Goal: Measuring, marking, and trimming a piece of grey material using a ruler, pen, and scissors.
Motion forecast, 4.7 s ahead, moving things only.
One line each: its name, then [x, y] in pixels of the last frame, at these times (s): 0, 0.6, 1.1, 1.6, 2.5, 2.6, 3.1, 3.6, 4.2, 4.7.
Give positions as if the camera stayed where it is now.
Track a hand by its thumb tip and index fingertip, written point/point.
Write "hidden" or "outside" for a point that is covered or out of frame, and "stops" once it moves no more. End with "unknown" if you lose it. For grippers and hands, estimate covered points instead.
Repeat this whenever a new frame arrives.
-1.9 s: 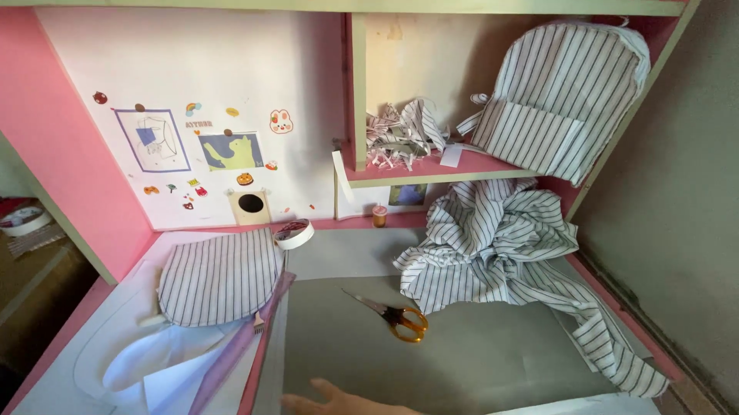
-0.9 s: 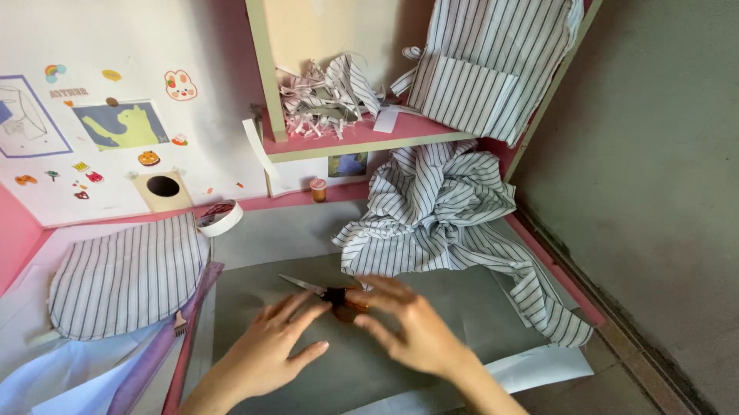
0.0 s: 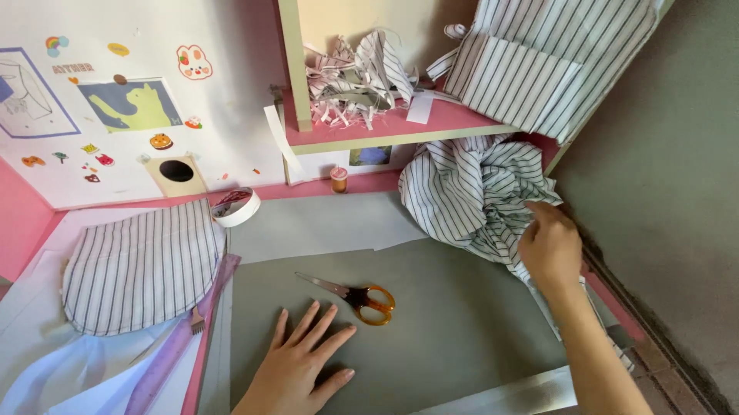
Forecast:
orange-handled scissors: [354, 296] [375, 304] [528, 310] [558, 328] [453, 279] [443, 279] [435, 276] [440, 271] [461, 270] [463, 273]
large grey material sheet: [393, 323] [393, 323] [378, 315] [399, 310] [377, 341] [375, 339] [367, 335] stops
rounded grey and striped fabric panel: [143, 269] [143, 269] [143, 269] [143, 269] [143, 269] [143, 269] [143, 269] [143, 269] [127, 280] [292, 347]
left hand: [353, 374]/[354, 329] outside/[342, 398] [299, 369]/[288, 372] [288, 383]/[300, 384] [264, 331]/[241, 308] [265, 334]/[245, 310] [243, 323]/[260, 307] [217, 319]/[226, 293] [77, 266]/[110, 250] [278, 272]/[274, 275]
right hand: [527, 228]/[516, 210] [402, 313]/[401, 310] [532, 327]/[528, 303] [543, 351]/[543, 291] [449, 299]/[452, 255] [440, 297]/[440, 253] [426, 294]/[432, 251] [435, 293]/[441, 253] [453, 287]/[464, 251] [449, 286]/[463, 252]

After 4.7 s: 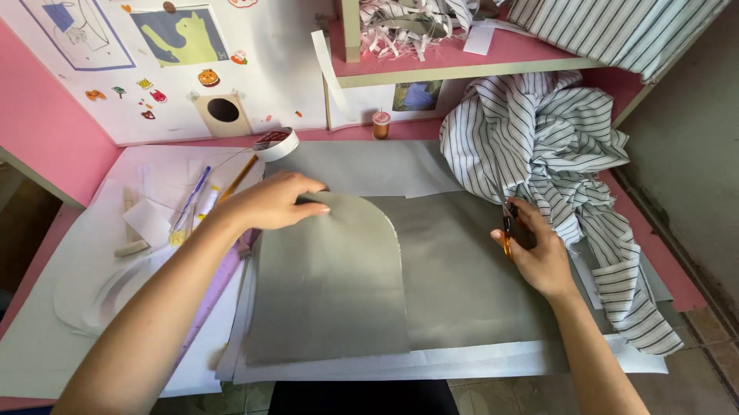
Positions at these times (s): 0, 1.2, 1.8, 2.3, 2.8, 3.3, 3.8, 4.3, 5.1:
orange-handled scissors: [507, 219] [505, 217] [504, 218] [499, 220] [498, 222] [497, 220] [493, 220] [473, 225] [472, 230]
rounded grey and striped fabric panel: [329, 280] [384, 284] [386, 280] [383, 275] [382, 278] [370, 274] [133, 123] [161, 188] [161, 188]
purple transparent ruler: [219, 286] [219, 286] [219, 286] [219, 286] [219, 286] [219, 286] [219, 286] [196, 288] [373, 289]
left hand: [318, 207]/[314, 210] [362, 218]/[357, 206] [396, 250]/[406, 210] [340, 338]/[360, 268] [342, 354]/[364, 284] [309, 277]/[311, 283] [112, 176]/[145, 149] [268, 231]/[249, 227] [318, 204]/[319, 216]
right hand: [491, 232]/[508, 198] [488, 232]/[506, 196] [488, 232]/[506, 197] [482, 235]/[500, 198] [486, 240]/[501, 203] [485, 241]/[500, 203] [486, 242]/[500, 206] [478, 248]/[478, 215] [375, 261]/[382, 217]

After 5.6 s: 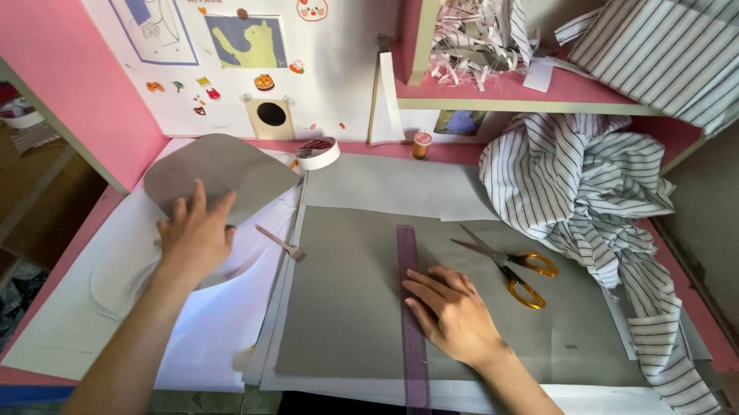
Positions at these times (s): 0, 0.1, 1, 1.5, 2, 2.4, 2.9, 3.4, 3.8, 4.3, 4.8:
rounded grey and striped fabric panel: [217, 179] [216, 174] [210, 164] stops
purple transparent ruler: [412, 320] [423, 328] [426, 377] [438, 400] outside [556, 410] [574, 404] [585, 413] [580, 397] [577, 389] [575, 388]
blue ballpoint pen: hidden hidden [272, 213] [525, 321] outside [707, 357] [679, 357] [647, 354] stops
left hand: [227, 229]/[233, 195] [211, 220]/[229, 186] [242, 230]/[236, 237] [477, 366]/[470, 338] [374, 395]/[426, 403] [492, 377]/outside [529, 401]/[507, 314] outside/[550, 333] outside/[551, 327] stops
right hand: [413, 301]/[407, 283] [420, 301]/[416, 289] [432, 316]/[456, 315] [515, 315]/[478, 308] outside/[683, 359] outside/[666, 369] [654, 318]/[613, 339] [644, 324]/[580, 327] [646, 322]/[581, 328] [647, 323]/[583, 328] [640, 322]/[579, 327]

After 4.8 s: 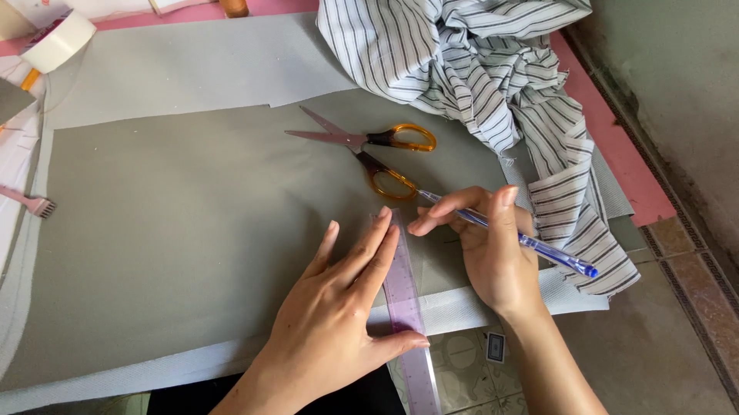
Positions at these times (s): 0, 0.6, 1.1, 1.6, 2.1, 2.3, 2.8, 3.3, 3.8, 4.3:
blue ballpoint pen: [508, 233] [486, 240] [486, 239] [488, 240] [508, 241] [514, 235] [494, 206] [484, 206] stops
right hand: [507, 190]/[434, 218] [445, 194]/[420, 219] [443, 195]/[419, 219] [457, 190]/[427, 204] [487, 195]/[457, 190] [459, 187]/[459, 208] [412, 184]/[435, 218] [411, 188]/[444, 218] stops

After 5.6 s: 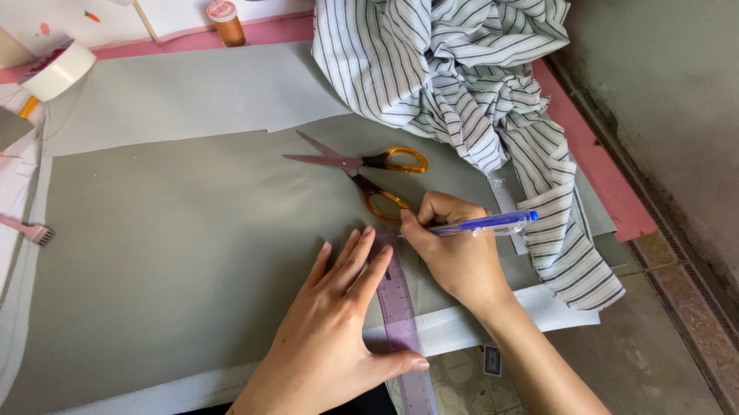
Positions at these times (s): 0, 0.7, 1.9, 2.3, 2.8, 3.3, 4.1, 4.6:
purple transparent ruler: [402, 327] [392, 329] [199, 381] [191, 400] [191, 407] [192, 408] [193, 409] [186, 410]
blue ballpoint pen: [471, 226] [500, 224] [497, 229] [495, 227] [493, 229] [496, 233] [495, 235] [283, 262]
left hand: [427, 366]/[387, 246] [416, 363]/[372, 246] outside/[204, 277] outside/[186, 295] outside/[190, 306] outside/[189, 307] outside/[193, 306] outside/[180, 316]
right hand: [404, 213]/[435, 239] [425, 199]/[443, 231] [427, 194]/[443, 223] [426, 192]/[441, 218] [430, 193]/[446, 218] [430, 194]/[445, 220] [427, 195]/[442, 221] [199, 254]/[232, 279]

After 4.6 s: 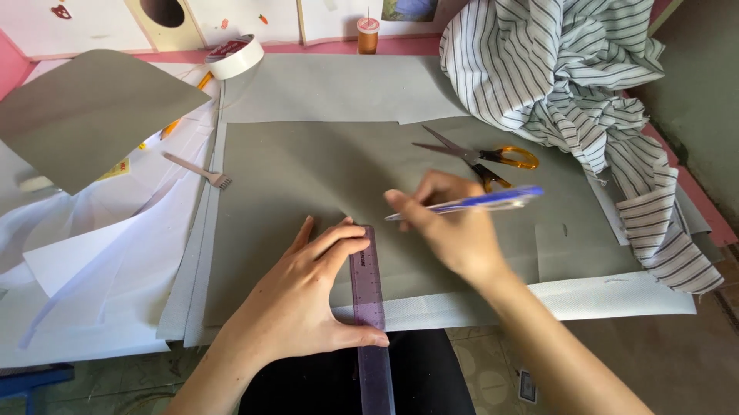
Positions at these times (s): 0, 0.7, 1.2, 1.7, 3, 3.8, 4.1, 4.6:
purple transparent ruler: [369, 318] [368, 311] [368, 311] [369, 310] [180, 329] [169, 323] [170, 322] [173, 316]
blue ballpoint pen: [465, 204] [436, 208] [434, 210] [435, 209] [442, 206] [271, 199] stops
left hand: [385, 345]/[367, 243] [385, 345]/[366, 241] [386, 343]/[366, 240] [386, 343]/[366, 240] [196, 349]/[198, 251] [179, 362]/[188, 262] [177, 372]/[186, 268] [178, 375]/[187, 267]
right hand: [393, 193]/[415, 217] [381, 203]/[405, 225] [380, 205]/[405, 225] [379, 204]/[407, 225] [377, 197]/[397, 222] [201, 190]/[228, 216] stops

